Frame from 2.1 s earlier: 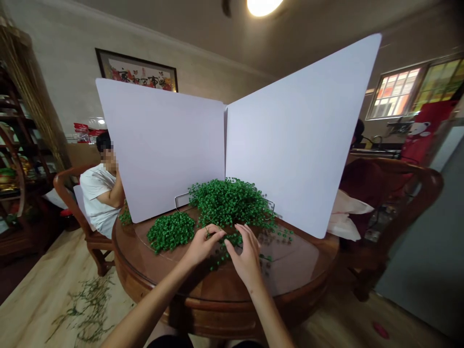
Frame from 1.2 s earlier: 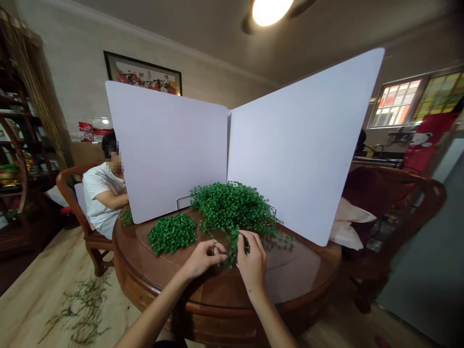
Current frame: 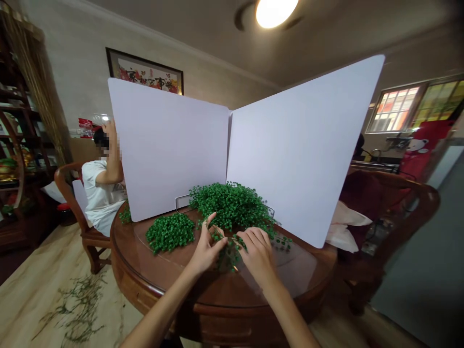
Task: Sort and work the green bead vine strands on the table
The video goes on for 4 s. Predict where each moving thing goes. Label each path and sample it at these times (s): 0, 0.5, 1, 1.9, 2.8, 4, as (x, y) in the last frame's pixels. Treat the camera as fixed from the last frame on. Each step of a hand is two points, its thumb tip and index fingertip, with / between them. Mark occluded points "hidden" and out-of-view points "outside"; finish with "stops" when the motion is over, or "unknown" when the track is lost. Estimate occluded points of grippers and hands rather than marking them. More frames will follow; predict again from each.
green bead vine strand: (231, 251) (228, 260) (226, 245) (232, 236) (232, 257) (234, 261)
left hand: (227, 239)/(215, 213) (223, 239)/(225, 228) (228, 230)/(226, 227) (226, 232)/(230, 235) (231, 254)/(230, 251) (231, 257)/(231, 252)
right hand: (241, 240)/(235, 237) (241, 238)/(241, 246) (233, 219)/(234, 223) (232, 228)/(230, 225) (198, 224)/(196, 235) (229, 228)/(230, 234)

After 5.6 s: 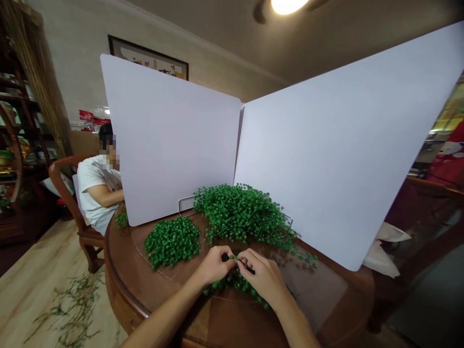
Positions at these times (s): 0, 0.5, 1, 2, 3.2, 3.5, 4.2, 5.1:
green bead vine strand: (236, 282) (248, 284) (236, 294) (236, 283) (250, 284) (245, 292) stops
left hand: (236, 261)/(233, 264) (238, 267)/(241, 270) (243, 270)/(243, 267) (235, 260)/(235, 262) (238, 265)/(239, 268) (236, 264)/(237, 266) (239, 259)/(238, 263) (236, 256)/(237, 264)
right hand: (243, 260)/(240, 263) (249, 240)/(246, 241) (192, 230)/(189, 225) (240, 258)/(237, 259) (224, 238)/(221, 242) (236, 260)/(230, 255) (241, 258)/(239, 259) (242, 254)/(241, 257)

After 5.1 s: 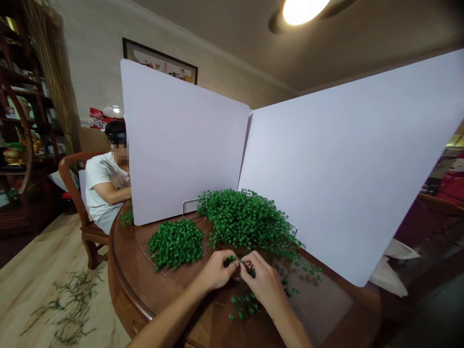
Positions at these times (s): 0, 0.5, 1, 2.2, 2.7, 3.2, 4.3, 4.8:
green bead vine strand: (248, 298) (273, 295) (263, 299) (258, 291) (259, 298) (272, 289) (258, 294) (264, 286)
left hand: (241, 262)/(241, 271) (244, 268)/(243, 274) (244, 264)/(239, 274) (239, 251)/(236, 260) (238, 257)/(236, 266) (238, 264)/(241, 267) (233, 257)/(237, 263) (239, 269)/(243, 275)
right hand: (246, 261)/(245, 264) (215, 228)/(214, 225) (232, 255)/(225, 257) (239, 257)/(238, 254) (242, 256)/(240, 254) (230, 235)/(230, 235) (239, 255)/(236, 257) (246, 240)/(243, 240)

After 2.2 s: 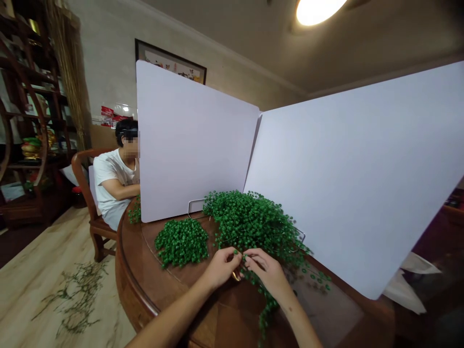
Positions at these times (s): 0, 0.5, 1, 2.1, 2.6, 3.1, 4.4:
green bead vine strand: (264, 296) (264, 303) (279, 295) (263, 299) (270, 291) (277, 293) (265, 306)
left hand: (245, 254)/(241, 263) (244, 260)/(242, 268) (244, 267)/(247, 270) (239, 259)/(242, 266) (244, 272)/(248, 278) (241, 267)/(246, 265) (249, 264)/(243, 262)
right hand: (245, 259)/(243, 257) (248, 259)/(245, 257) (236, 237)/(236, 237) (245, 257)/(242, 260) (253, 243)/(249, 243) (208, 226)/(206, 225) (249, 260)/(245, 262)

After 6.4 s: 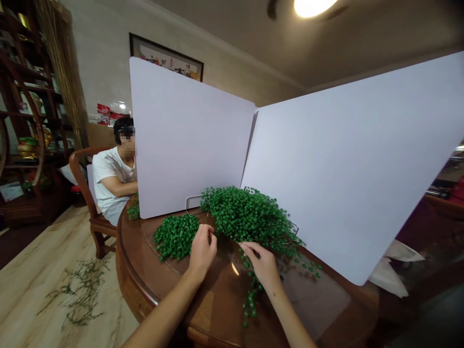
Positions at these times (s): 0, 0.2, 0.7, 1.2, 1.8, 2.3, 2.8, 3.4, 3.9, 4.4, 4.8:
green bead vine strand: (252, 288) (252, 288) (250, 289) (253, 283) (250, 291) (240, 284) (246, 273) (242, 275) (240, 276) (240, 276) (236, 275)
left hand: (211, 235)/(215, 234) (236, 251)/(238, 253) (239, 251)/(237, 254) (241, 258)/(243, 262) (224, 240)/(225, 241) (240, 253)/(234, 255) (240, 256)/(236, 259) (195, 231)/(197, 231) (241, 257)/(238, 256) (242, 262)/(235, 259) (240, 257)/(233, 256)
right hand: (243, 245)/(239, 246) (244, 245)/(239, 246) (242, 251)/(239, 250) (251, 245)/(249, 249) (246, 248)/(243, 249) (242, 253)/(239, 247) (249, 246)/(248, 247) (244, 250)/(243, 247) (241, 253)/(239, 249) (240, 255)/(236, 246) (239, 256)/(234, 254)

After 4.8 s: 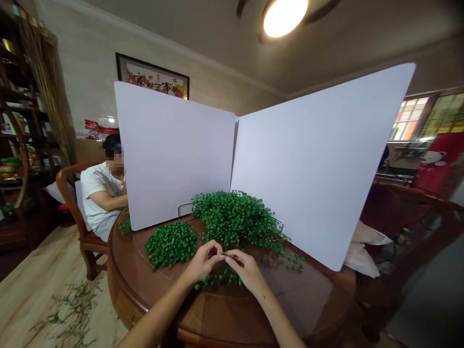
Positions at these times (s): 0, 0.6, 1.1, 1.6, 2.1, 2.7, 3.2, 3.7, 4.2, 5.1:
green bead vine strand: (225, 276) (226, 274) (230, 270) (231, 270) (230, 273) (231, 279) (230, 282) (224, 281) (214, 280) (210, 291)
left hand: (227, 257)/(222, 257) (230, 265)/(226, 265) (185, 241)/(187, 236) (209, 239)/(217, 245) (203, 244)/(225, 256) (223, 249)/(221, 260) (226, 254)/(223, 259) (222, 249)/(220, 263) (217, 251)/(217, 253) (211, 236)/(224, 257)
right hand: (227, 256)/(223, 256) (233, 251)/(229, 253) (235, 251)/(229, 243) (235, 252)/(232, 243) (238, 252)/(236, 246) (237, 255)/(235, 243) (239, 251)/(239, 235) (231, 241)/(227, 239) (230, 255)/(223, 250) (229, 256)/(225, 255)

